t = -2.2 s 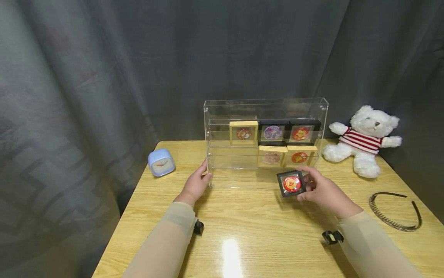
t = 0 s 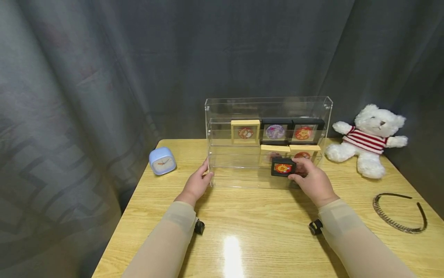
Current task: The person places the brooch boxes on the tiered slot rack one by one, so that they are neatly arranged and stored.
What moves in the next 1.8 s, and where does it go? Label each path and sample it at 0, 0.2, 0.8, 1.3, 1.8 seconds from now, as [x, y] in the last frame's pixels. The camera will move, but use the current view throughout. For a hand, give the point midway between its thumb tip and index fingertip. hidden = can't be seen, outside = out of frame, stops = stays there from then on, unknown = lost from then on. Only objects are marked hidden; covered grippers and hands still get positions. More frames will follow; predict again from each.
black brooch box with red badge: [283, 168] [282, 168] [281, 172] [279, 176] [279, 180]

